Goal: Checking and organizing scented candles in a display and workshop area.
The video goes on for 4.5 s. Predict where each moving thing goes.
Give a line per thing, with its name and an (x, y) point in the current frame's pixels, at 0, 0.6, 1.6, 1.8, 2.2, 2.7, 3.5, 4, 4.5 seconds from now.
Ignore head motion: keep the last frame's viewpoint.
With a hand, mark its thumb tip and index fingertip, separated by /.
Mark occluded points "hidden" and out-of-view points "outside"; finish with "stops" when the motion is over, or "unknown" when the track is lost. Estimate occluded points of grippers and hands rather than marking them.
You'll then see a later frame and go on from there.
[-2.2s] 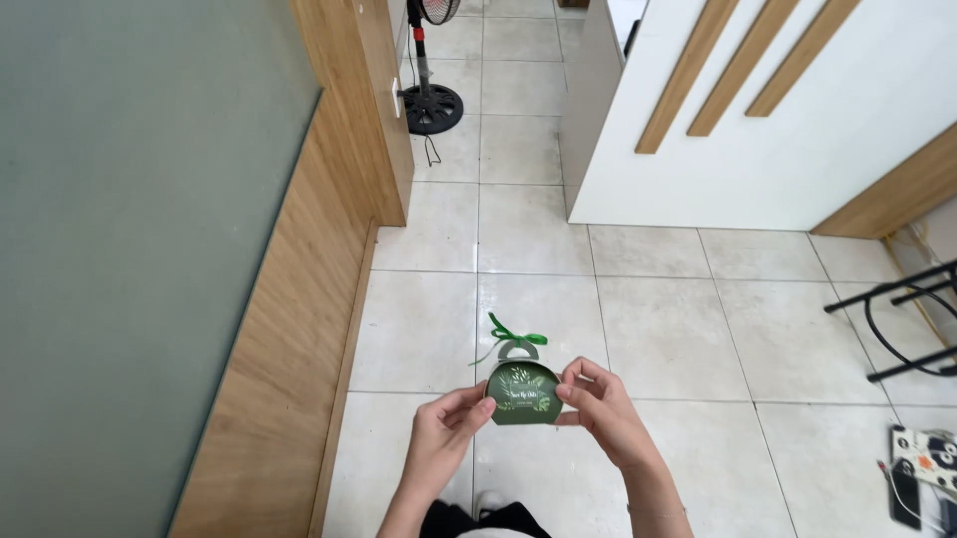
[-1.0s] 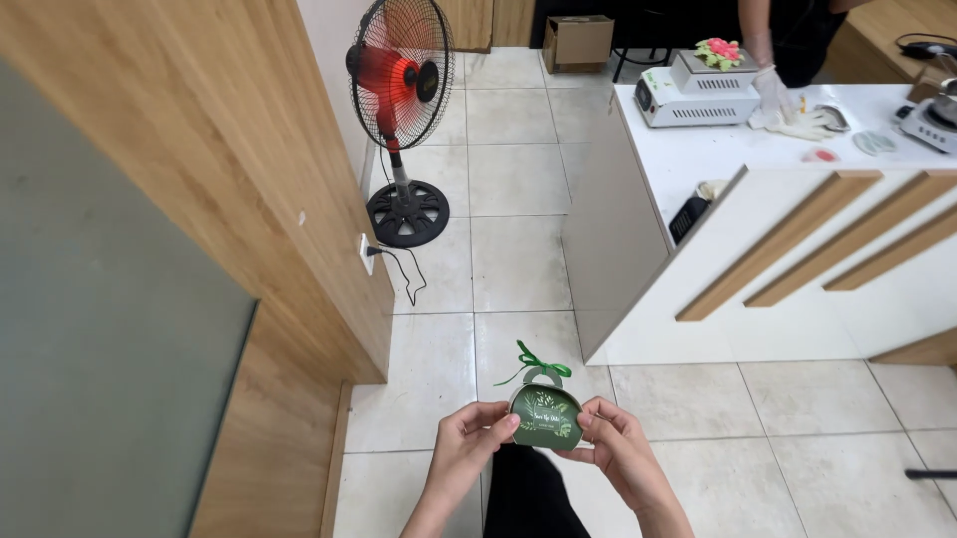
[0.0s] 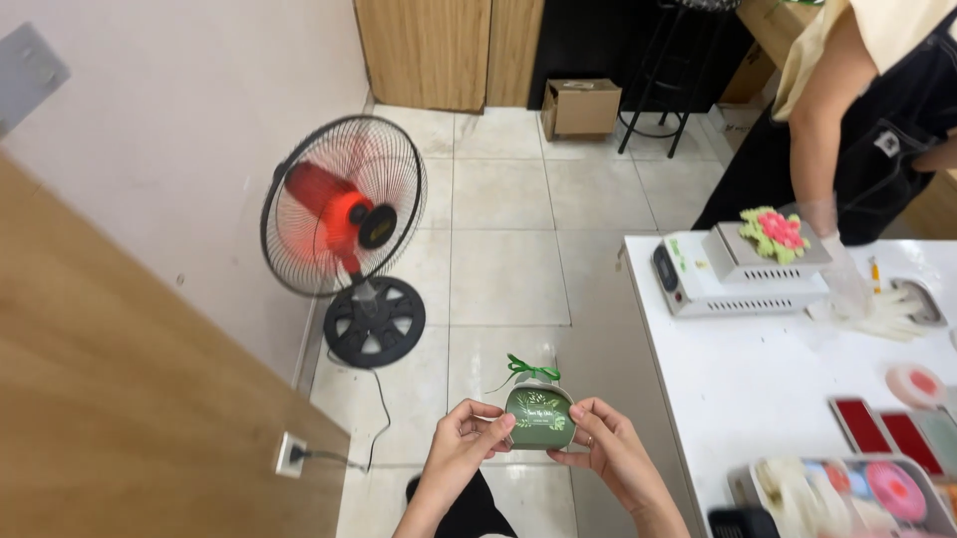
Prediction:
green gift box with ribbon: (538, 415) (505, 228) (611, 100) (646, 84) (692, 43) (745, 30) outside outside outside
left hand: (508, 416)/(501, 414) (480, 200)/(475, 212) (604, 62)/(597, 79) (641, 47)/(634, 66) (690, 3)/(687, 16) outside/(735, 8) outside outside outside
right hand: (577, 404)/(569, 416) (532, 193)/(523, 207) (642, 57)/(633, 71) (679, 44)/(669, 58) (725, 11)/(713, 24) outside/(771, 9) outside outside outside

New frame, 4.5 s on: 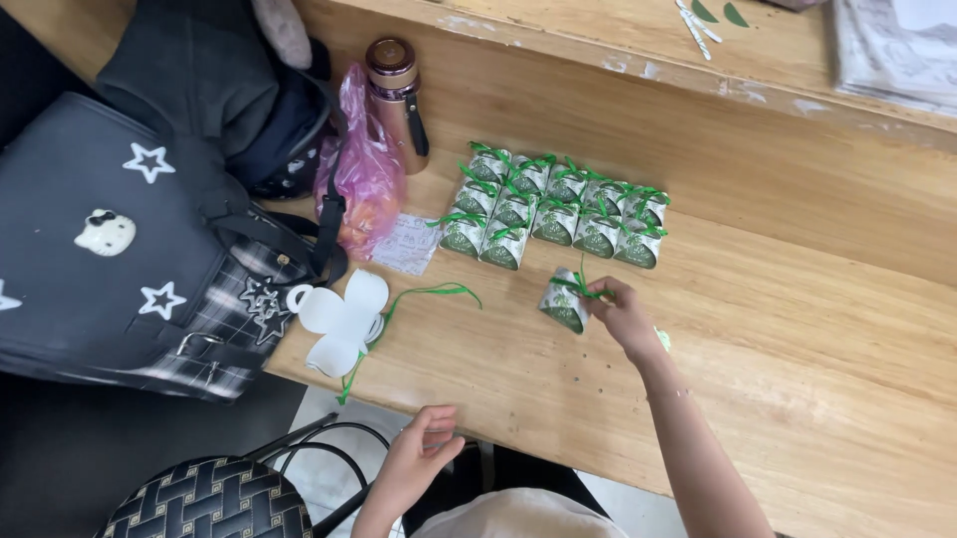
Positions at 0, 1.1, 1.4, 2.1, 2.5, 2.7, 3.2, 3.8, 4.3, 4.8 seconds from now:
green gift box with ribbon: (565, 300) (529, 255) (493, 259) (493, 259) (493, 259) hidden hidden hidden hidden hidden
left hand: (460, 441)/(451, 411) (465, 429)/(451, 409) (479, 427)/(465, 410) outside outside outside outside unknown
right hand: (587, 300)/(586, 292) (534, 253)/(550, 238) (554, 329)/(556, 320) (442, 376)/(436, 377) (321, 528)/(315, 532) outside outside outside unknown

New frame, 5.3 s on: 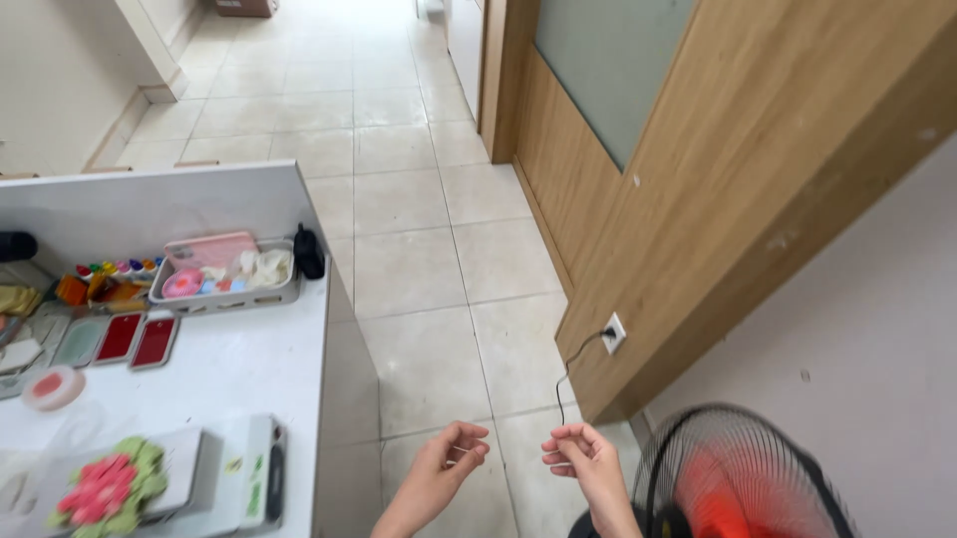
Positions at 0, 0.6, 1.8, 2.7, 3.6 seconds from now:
left hand: (481, 450)/(484, 439) (456, 293)/(455, 292) (436, 57)/(438, 58) outside outside
right hand: (562, 441)/(555, 437) (513, 286)/(508, 288) (484, 60)/(481, 65) outside outside

